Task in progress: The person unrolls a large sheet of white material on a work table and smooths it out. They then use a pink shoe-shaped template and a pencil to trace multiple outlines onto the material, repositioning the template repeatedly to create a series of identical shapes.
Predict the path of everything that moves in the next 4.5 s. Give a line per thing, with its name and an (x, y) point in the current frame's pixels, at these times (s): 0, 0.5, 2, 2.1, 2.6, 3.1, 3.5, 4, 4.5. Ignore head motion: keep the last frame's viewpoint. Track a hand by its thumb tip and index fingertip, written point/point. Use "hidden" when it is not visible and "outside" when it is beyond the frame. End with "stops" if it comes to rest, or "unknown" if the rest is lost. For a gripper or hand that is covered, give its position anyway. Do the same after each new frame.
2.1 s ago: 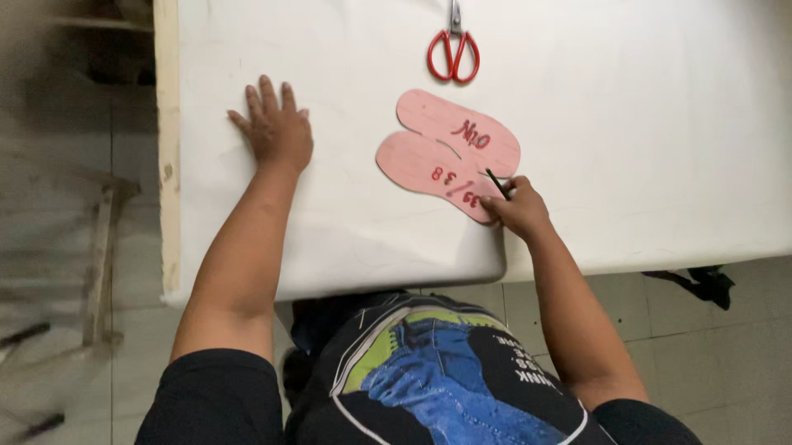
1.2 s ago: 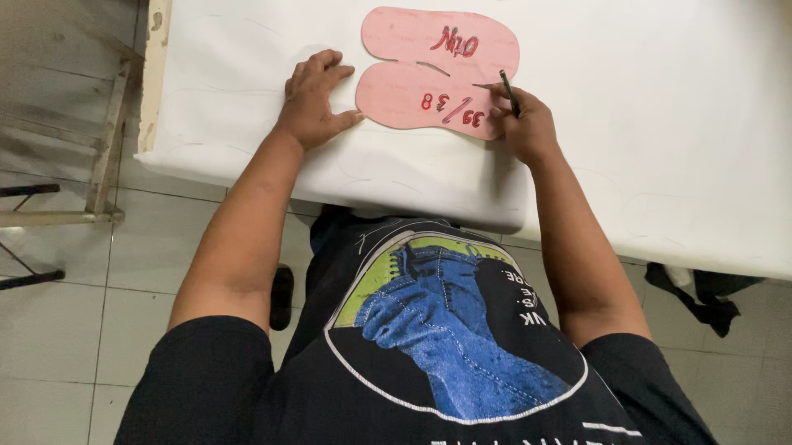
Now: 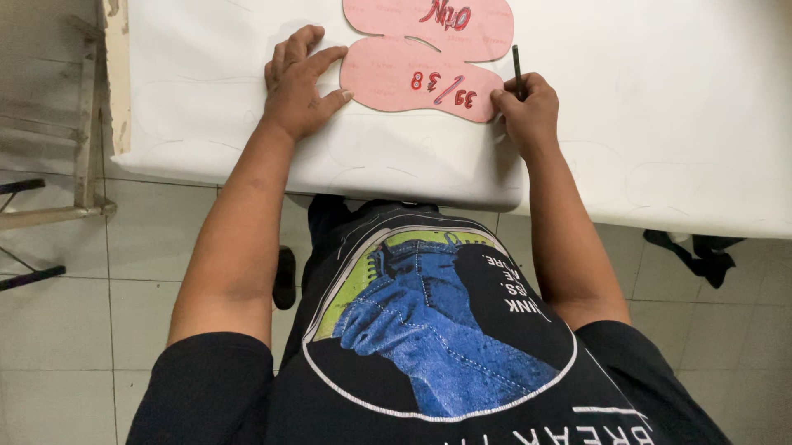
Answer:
pink shoe-shaped template: (427, 47) (425, 45) (430, 47) (431, 47) (433, 43) (434, 40) (440, 37) stops
black pencil: (517, 72) (517, 70) (520, 71) (520, 72) (514, 57) (396, 71) (362, 60) outside outside
left hand: (348, 100)/(344, 54) (341, 96)/(329, 51) (349, 97)/(348, 64) (349, 97)/(347, 63) (404, 100)/(402, 99) (456, 148)/(439, 114) (458, 153)/(451, 117) (450, 158)/(441, 79) (447, 158)/(443, 82)
right hand: (498, 91)/(505, 92) (495, 90)/(504, 91) (500, 91)/(508, 94) (501, 91)/(509, 94) (497, 85)/(514, 77) (381, 91)/(388, 91) (356, 81)/(368, 81) (401, 7)/(412, 9) outside

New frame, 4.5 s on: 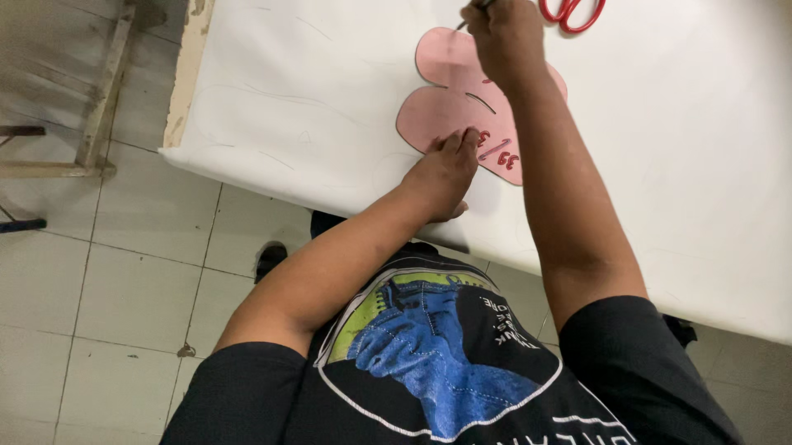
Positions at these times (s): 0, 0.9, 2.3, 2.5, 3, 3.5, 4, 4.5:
pink shoe-shaped template: (478, 104) (480, 110) (486, 107) (486, 109) (484, 108) (486, 109) (485, 115) (520, 70)
black pencil: (474, 12) (551, 140) (516, 104) (511, 109) (565, 62) (604, 35) (564, 165) (616, 131)
red-handled scissors: (572, 12) (572, 12) (572, 12) (572, 12) (572, 12) (612, 9) (708, 78) (708, 78)
left hand: (460, 207)/(471, 143) (458, 209)/(464, 154) (464, 154)/(468, 143) (462, 163)/(468, 144) (462, 172)/(471, 134) (450, 168)/(465, 133) (422, 159)/(422, 111) (430, 129)/(418, 67)
right hand: (470, 8)/(477, 13) (535, 134)/(536, 132) (501, 99)/(499, 97) (496, 110)/(495, 107) (550, 75)/(550, 69) (593, 43)/(614, 42) (542, 167)/(542, 173) (574, 136)/(588, 132)

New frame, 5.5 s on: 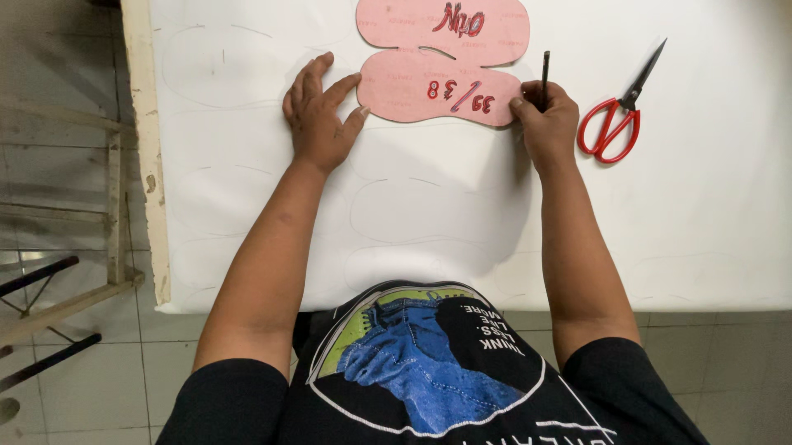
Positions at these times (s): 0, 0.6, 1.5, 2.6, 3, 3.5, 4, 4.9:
pink shoe-shaped template: (442, 53) (442, 57) (441, 57) (461, 55) (458, 53) (447, 59) stops
black pencil: (544, 78) (542, 80) (503, 71) (395, 36) (395, 10) outside (520, 62) (422, 127)
left hand: (366, 113)/(359, 80) (367, 114)/(362, 86) (428, 124)/(425, 104) (469, 147)/(467, 113) (470, 159)/(460, 113) (466, 162)/(457, 115) (462, 161)/(453, 114) (438, 47)/(447, 88)
right hand: (517, 100)/(523, 89) (517, 101)/(522, 91) (498, 85)/(506, 87) (373, 52)/(382, 53) (381, 25)/(395, 33) outside (503, 61)/(505, 63) (407, 128)/(408, 121)

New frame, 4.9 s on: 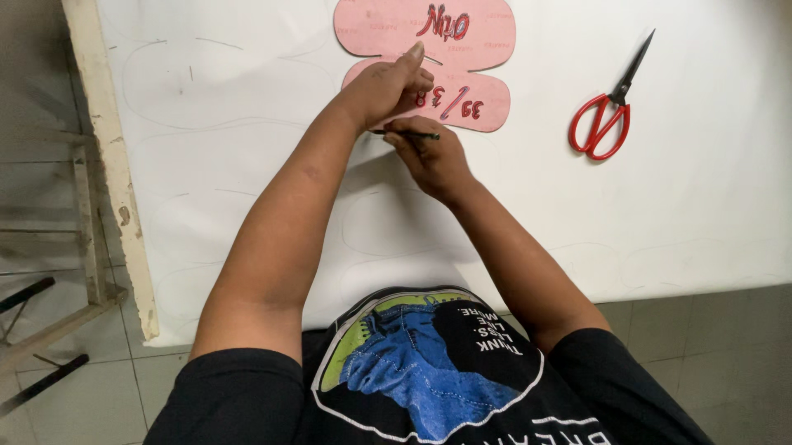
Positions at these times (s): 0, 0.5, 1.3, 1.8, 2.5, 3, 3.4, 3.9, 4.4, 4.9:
pink shoe-shaped template: (428, 59) (425, 56) (426, 61) (421, 57) (408, 46) (408, 38) (512, 113) (623, 189) (552, 181) (555, 182)
black pencil: (407, 133) (474, 59) (514, 54) (600, 107) (481, 62) (468, 56) (559, 148) (690, 260) (642, 188) (633, 194)
red-handled scissors: (610, 105) (610, 105) (610, 105) (606, 96) outside outside outside hidden hidden hidden
left hand: (418, 49)/(428, 88) (426, 116)/(429, 104) (420, 118)/(427, 104) (416, 110)/(419, 97) (425, 201)/(410, 161) (425, 198)/(408, 157) (425, 196)/(410, 161) (418, 192)/(405, 158) (492, 239)/(486, 200) (488, 232)/(489, 203)
right hand: (392, 136)/(392, 128) (460, 59)/(456, 53) (492, 50)/(490, 53) (576, 121)/(602, 117) (463, 99)/(493, 62) (450, 114)/(488, 62) (534, 176)/(537, 165) (653, 253)/(658, 244) (608, 204)/(613, 195) (601, 218)/(612, 198)

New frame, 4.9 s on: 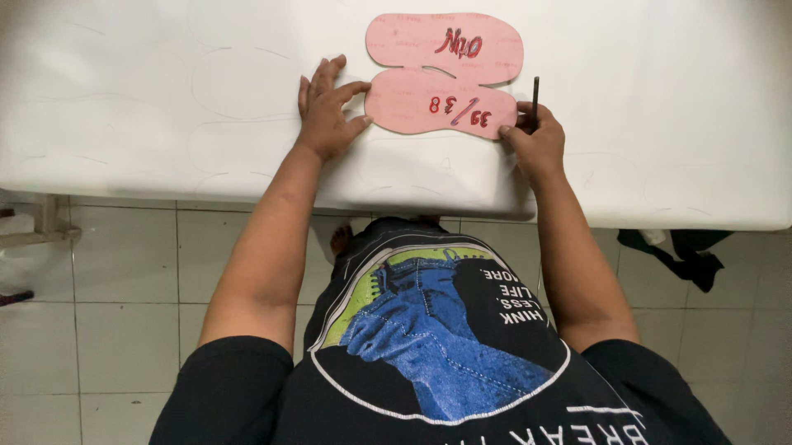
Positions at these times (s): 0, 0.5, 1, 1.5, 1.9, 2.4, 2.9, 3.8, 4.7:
pink shoe-shaped template: (443, 75) (445, 75) (446, 77) (445, 77) (446, 76) (447, 76) (447, 71) (454, 69) (459, 67)
black pencil: (535, 101) (536, 104) (535, 105) (534, 104) (533, 104) (531, 103) (521, 99) (388, 97) outside
left hand: (370, 122)/(371, 90) (369, 123)/(373, 94) (370, 124)/(366, 93) (368, 124)/(372, 94) (370, 123)/(372, 95) (371, 122)/(373, 94) (412, 119)/(417, 115) (476, 149)/(479, 117) (472, 172)/(456, 112)
right hand: (503, 129)/(517, 110) (507, 128)/(518, 110) (507, 130)/(520, 113) (504, 129)/(517, 114) (506, 128)/(519, 112) (507, 128)/(520, 112) (506, 122)/(522, 108) (388, 118)/(398, 113) (373, 6)/(382, 8)

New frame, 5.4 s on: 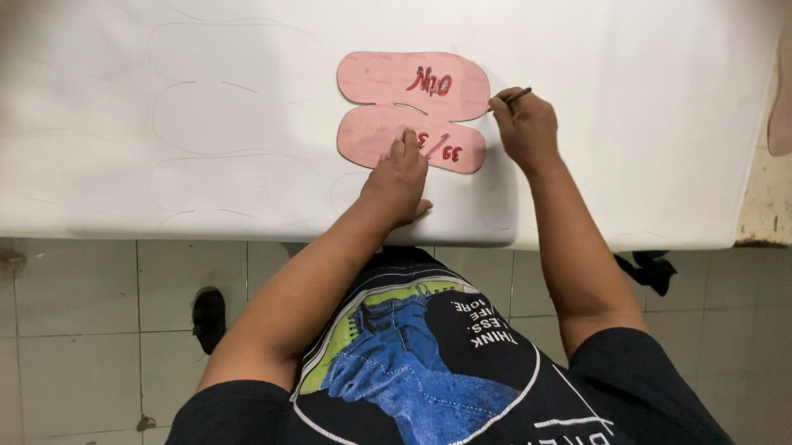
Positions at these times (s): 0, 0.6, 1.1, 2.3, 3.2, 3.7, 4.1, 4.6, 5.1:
pink shoe-shaped template: (413, 111) (416, 109) (417, 107) (390, 136) (422, 137) (418, 131) (416, 30) stops
black pencil: (512, 98) (506, 164) (381, 167) (441, 111) outside (589, 60) (502, 78) (500, 77) (509, 72)
red-handled scissors: outside outside outside outside outside (580, 38) (592, 60) stops
left hand: (426, 209)/(415, 158) (425, 168)/(412, 156) (398, 84)/(412, 123) (375, 182)/(378, 167) (405, 189)/(407, 163) (391, 193)/(377, 152) (379, 94)/(364, 48) (341, 82)/(335, 57) (343, 79)/(338, 58)
right hand: (494, 100)/(498, 102) (487, 164)/(490, 163) (364, 168)/(359, 158) (428, 126)/(430, 128) outside (563, 67)/(592, 64) (481, 105)/(505, 77) (481, 102)/(497, 67) (492, 91)/(496, 78)

